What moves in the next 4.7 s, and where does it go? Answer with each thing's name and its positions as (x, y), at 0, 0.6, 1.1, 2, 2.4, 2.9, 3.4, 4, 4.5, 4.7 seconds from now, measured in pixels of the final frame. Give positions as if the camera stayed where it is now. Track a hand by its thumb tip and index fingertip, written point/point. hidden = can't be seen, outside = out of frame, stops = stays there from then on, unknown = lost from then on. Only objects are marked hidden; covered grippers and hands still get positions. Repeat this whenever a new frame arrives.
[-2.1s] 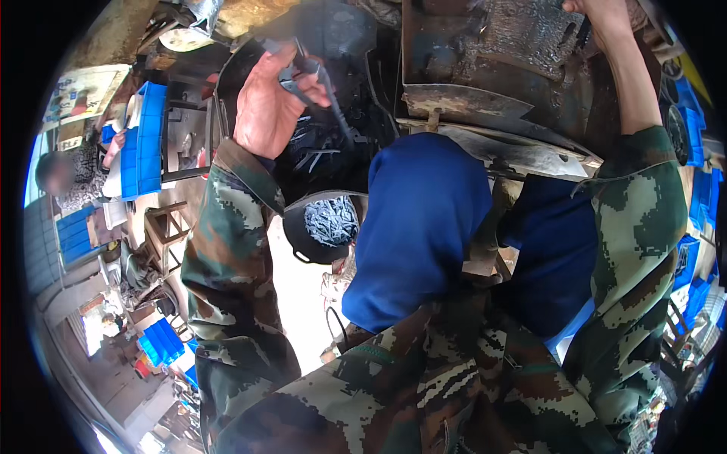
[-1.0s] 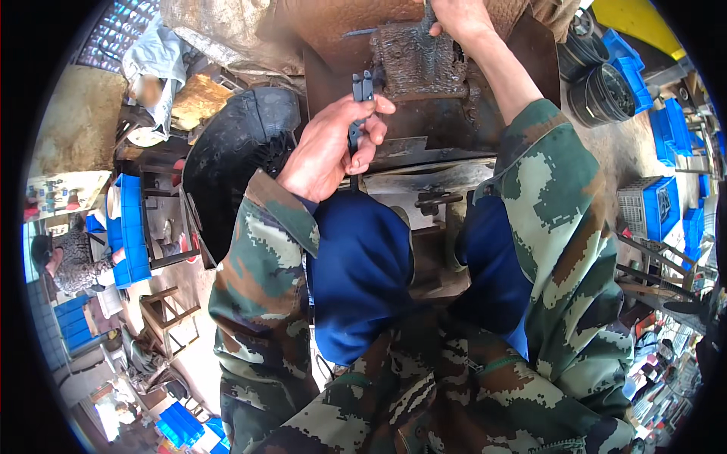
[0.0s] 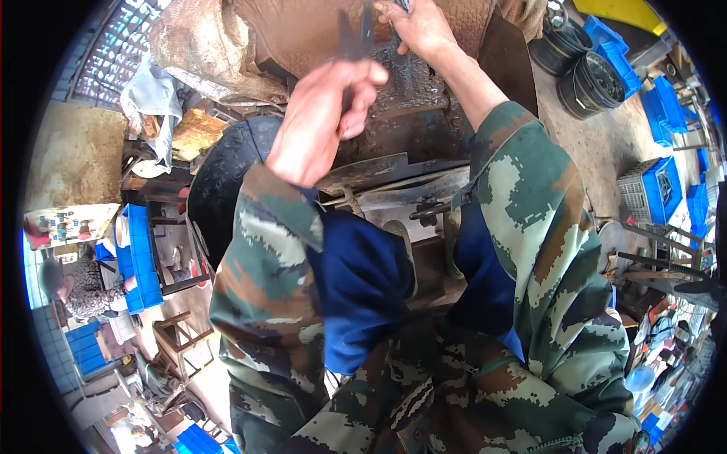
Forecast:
hinged clamp with metal lever handle: (396, 66) (381, 65) (391, 93) (412, 159) stops
bunch of dark metal plier halves: (402, 6) outside (451, 91) (456, 110) (451, 96) (457, 99) (479, 104) (481, 116) (447, 186) (435, 194)
flat metal plier half: (365, 45) (334, 30) (322, 33) (363, 52) (384, 64) (355, 77) (370, 101) (377, 105) (370, 104) (368, 105)
flat metal plier half: (346, 48) (323, 33) (313, 37) (349, 56) (366, 66) (347, 76) (359, 103) (349, 97) (332, 91) (327, 89)
flat metal plier half: hidden hidden hidden (370, 82) (405, 67) (419, 86) (444, 86) (478, 91) hidden hidden
left hand: (363, 66)/(378, 80) (337, 39)/(357, 43) (330, 44)/(340, 45) (358, 100)/(357, 102) (387, 78)/(399, 85) (348, 85)/(360, 91) (362, 113)/(369, 113) (352, 108)/(358, 110) (337, 100)/(338, 105) (331, 94)/(336, 97)
right hand: (383, 3)/(393, 8) (358, 5)/(371, 6) (399, 91)/(402, 80) (430, 112)/(425, 112) (430, 68)/(424, 63) (429, 71)/(426, 74) (475, 62)/(460, 68) (477, 67)/(473, 75) (445, 197)/(427, 178) (448, 209)/(420, 187)

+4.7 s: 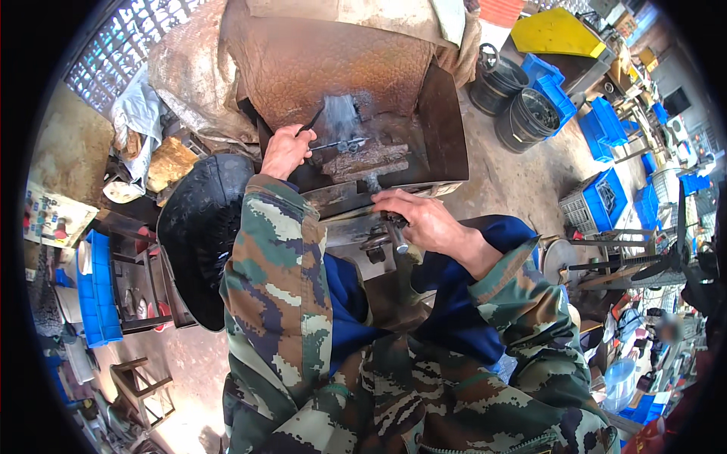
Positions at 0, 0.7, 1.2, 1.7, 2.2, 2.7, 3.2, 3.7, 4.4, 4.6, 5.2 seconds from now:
hinged clamp with metal lever handle: (374, 185) (350, 123) (351, 110) stops
bunch of dark metal plier halves: (393, 217) (385, 102) (374, 80) stops
flat metal plier half: (338, 144) (319, 119) (303, 99) (303, 99) (303, 99) (303, 99) (303, 99) hidden hidden hidden hidden
flat metal plier half: (306, 128) (302, 110) (313, 110) (325, 113) (327, 114) (327, 115) (322, 111) (307, 106) stops
left hand: (309, 132)/(312, 137) (308, 111)/(312, 113) (316, 111)/(320, 113) (330, 114)/(330, 116) (331, 117)/(333, 115) (332, 118)/(334, 118) (327, 113)/(328, 114) (314, 107)/(315, 108) stops
right hand: (404, 229)/(381, 210) (354, 98)/(360, 97) (347, 66)/(355, 69) stops

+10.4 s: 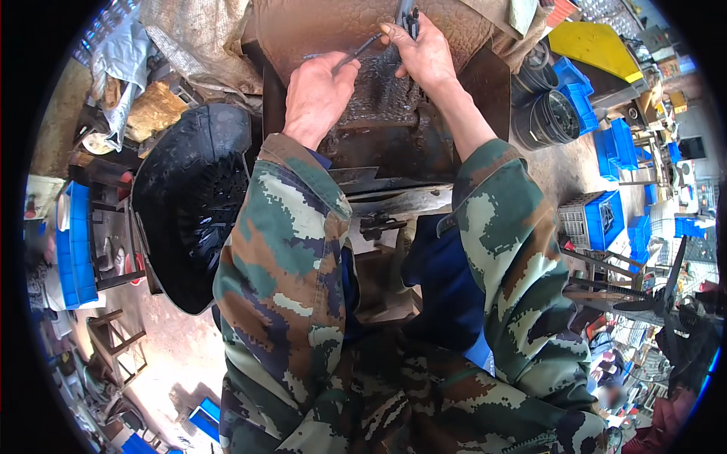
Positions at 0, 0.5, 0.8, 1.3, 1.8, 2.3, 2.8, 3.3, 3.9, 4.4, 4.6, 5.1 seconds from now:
hinged clamp with metal lever handle: (393, 82) (392, 82) (393, 82) (394, 82) (394, 83) (395, 83) (386, 81) (383, 105) (401, 174) stops
bunch of dark metal plier halves: (412, 48) (412, 48) (411, 48) (412, 47) (411, 48) (411, 48) (404, 46) (434, 108) (438, 155) (451, 113) (438, 106) (452, 115)
flat metal plier half: (320, 56) (320, 56) (320, 56) (320, 56) (320, 56) (320, 56) (320, 56) (347, 84) (373, 113) (395, 92) (412, 87) (421, 96)
flat metal plier half: (342, 62) (344, 64) (344, 64) (348, 65) (350, 66) (351, 68) (342, 62) (316, 53) (346, 106) (367, 76) (386, 75) (357, 102)
left hand: (354, 66)/(351, 65) (355, 66)/(354, 66) (356, 67)/(354, 66) (359, 67)/(356, 67) (361, 68)/(357, 67) (359, 71)/(360, 66) (356, 65)/(351, 64) (329, 55)/(328, 55) (348, 112)/(341, 115) (373, 87)/(377, 97) (393, 83)/(397, 94) (350, 107)/(356, 110)
right hand: (382, 26)/(394, 30) (382, 27)/(395, 32) (381, 26)/(395, 31) (382, 27)/(396, 31) (385, 27)/(398, 30) (387, 26)/(397, 27) (375, 27)/(389, 29) (393, 100)/(391, 89) (427, 171)/(416, 151) (436, 82)/(429, 82) (415, 76)/(411, 79) (430, 82)/(424, 91)

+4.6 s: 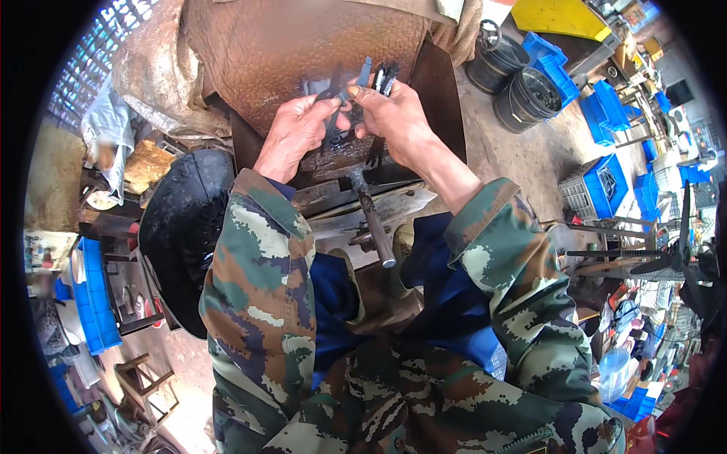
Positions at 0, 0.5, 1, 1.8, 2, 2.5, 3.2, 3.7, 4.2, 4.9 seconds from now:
hinged clamp with metal lever handle: (357, 179) (357, 179) (357, 179) (357, 179) (362, 180) (351, 120) (345, 50) (344, 98) stops
bunch of dark metal plier halves: (382, 111) (397, 116) (414, 118) (416, 185) (391, 223) (406, 104) (368, 23) (361, 79) stops
flat metal plier half: (353, 100) (362, 107) (384, 102) hidden hidden hidden hidden hidden hidden hidden
flat metal plier half: (327, 95) (319, 124) (324, 138) (322, 131) (325, 128) (311, 110) (290, 83) stops
left hand: (336, 101)/(345, 109) (313, 130)/(321, 132) (312, 147)/(324, 139) (294, 125)/(290, 128) (299, 121)/(294, 127) (320, 74)/(317, 76) (330, 61)/(333, 66) (213, 231)/(213, 228) (234, 292)/(228, 279) (231, 267)/(233, 259)
right hand: (353, 89)/(351, 93) (368, 91)/(367, 100) (399, 79)/(394, 89) (393, 202)/(388, 186) (395, 234)/(372, 218) (359, 118)/(363, 103) (334, 24)/(333, 28) (322, 21)/(330, 36) (321, 24)/(327, 37) (326, 22)/(330, 37)

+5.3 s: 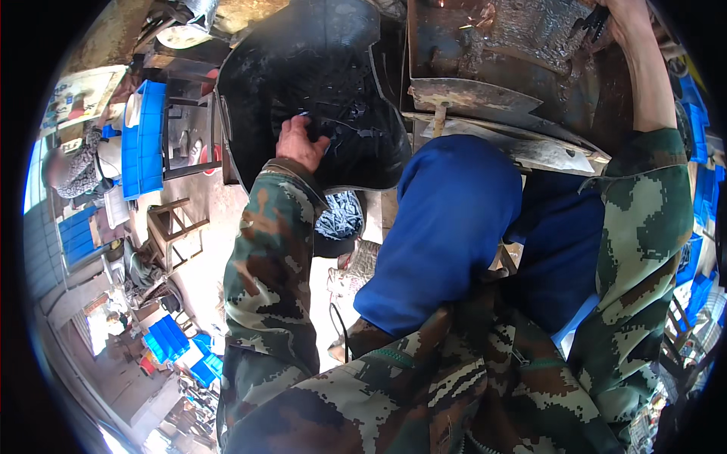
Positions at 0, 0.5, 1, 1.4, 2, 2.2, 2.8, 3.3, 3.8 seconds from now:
hinged clamp with metal lever handle: (561, 23) (563, 23) (559, 24) (566, 25) (552, 10) (560, 11) (583, 15) (544, 7) (541, 6)
bunch of dark metal plier halves: (595, 20) (595, 21) (596, 22) (605, 31) outside outside hidden hidden hidden
pair of gray metal plier halves: hidden hidden (333, 127) (343, 106) outside outside outside hidden hidden
left hand: (320, 138)/(307, 125) (345, 140)/(348, 118) (332, 144)/(328, 128) (325, 123)/(317, 127) outside/(453, 13) outside (611, 4)/outside (624, 33)/outside (632, 23)/(621, 8)

